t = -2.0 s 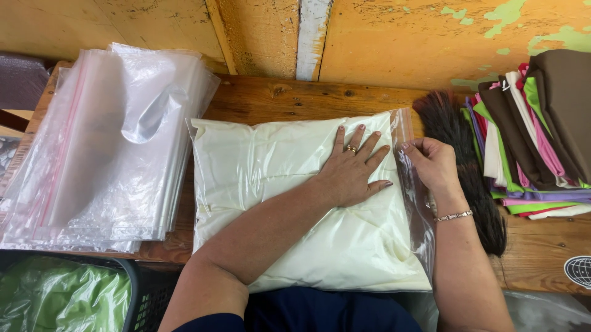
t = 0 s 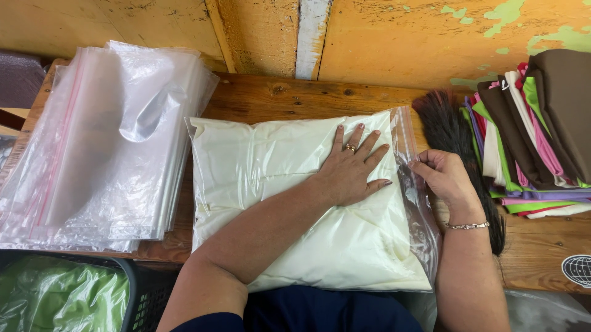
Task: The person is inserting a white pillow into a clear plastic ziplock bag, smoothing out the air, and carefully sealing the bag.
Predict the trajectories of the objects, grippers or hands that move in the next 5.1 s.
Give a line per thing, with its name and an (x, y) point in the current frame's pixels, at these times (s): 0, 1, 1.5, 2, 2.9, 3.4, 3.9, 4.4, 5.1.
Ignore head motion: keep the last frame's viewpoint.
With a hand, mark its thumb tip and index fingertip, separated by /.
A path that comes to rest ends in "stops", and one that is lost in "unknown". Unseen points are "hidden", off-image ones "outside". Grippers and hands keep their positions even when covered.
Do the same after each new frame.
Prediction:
right hand: (413, 166)/(412, 169) (409, 164)/(410, 172) (409, 165)/(409, 167) (412, 175)/(415, 187) (412, 181)/(425, 194) (414, 174)/(414, 183) (412, 173)/(415, 186) (412, 179)/(425, 192) (411, 170)/(413, 180)

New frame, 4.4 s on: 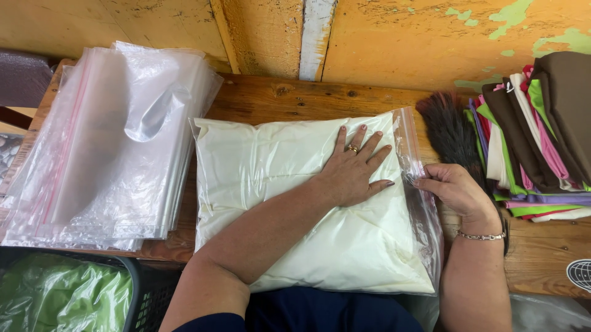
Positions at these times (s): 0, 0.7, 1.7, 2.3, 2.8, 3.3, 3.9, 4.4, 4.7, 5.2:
white pillow in clear ziplock bag: (309, 202) (310, 201) (310, 201) (310, 202) (307, 198) (295, 181) (287, 169) (293, 171) stops
right hand: (416, 181)/(429, 194) (415, 172)/(417, 182) (412, 158)/(410, 161) (414, 171)/(413, 176) (412, 167)/(413, 175) (398, 160)/(395, 163) (393, 156)/(392, 156) (400, 150)/(397, 157) (401, 150)/(397, 156) (404, 160)/(400, 167)

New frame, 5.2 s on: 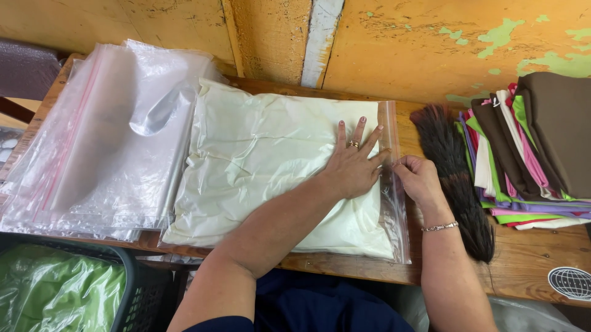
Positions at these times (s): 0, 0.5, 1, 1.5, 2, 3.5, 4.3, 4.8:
right hand: (396, 166)/(392, 173) (397, 176)/(395, 181) (394, 169)/(390, 176) (394, 173)/(393, 180) (392, 220)/(397, 223) (400, 184)/(396, 187) (399, 209)/(395, 211) (402, 233)/(398, 236)

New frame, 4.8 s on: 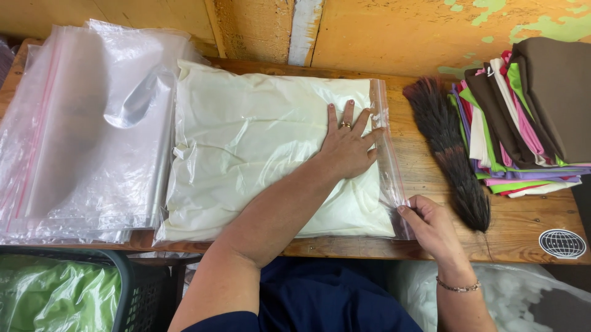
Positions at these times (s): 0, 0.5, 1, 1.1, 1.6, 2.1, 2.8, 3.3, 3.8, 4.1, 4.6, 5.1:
right hand: (401, 209)/(397, 213) (403, 219)/(401, 226) (406, 225)/(405, 238) (405, 226)/(406, 239) (405, 230)/(417, 249) (400, 170)/(398, 185) (393, 194)/(397, 195) (406, 239)/(418, 255) (396, 148)/(402, 154) (384, 141)/(393, 139) (382, 160)/(384, 161) (399, 227)/(404, 243)

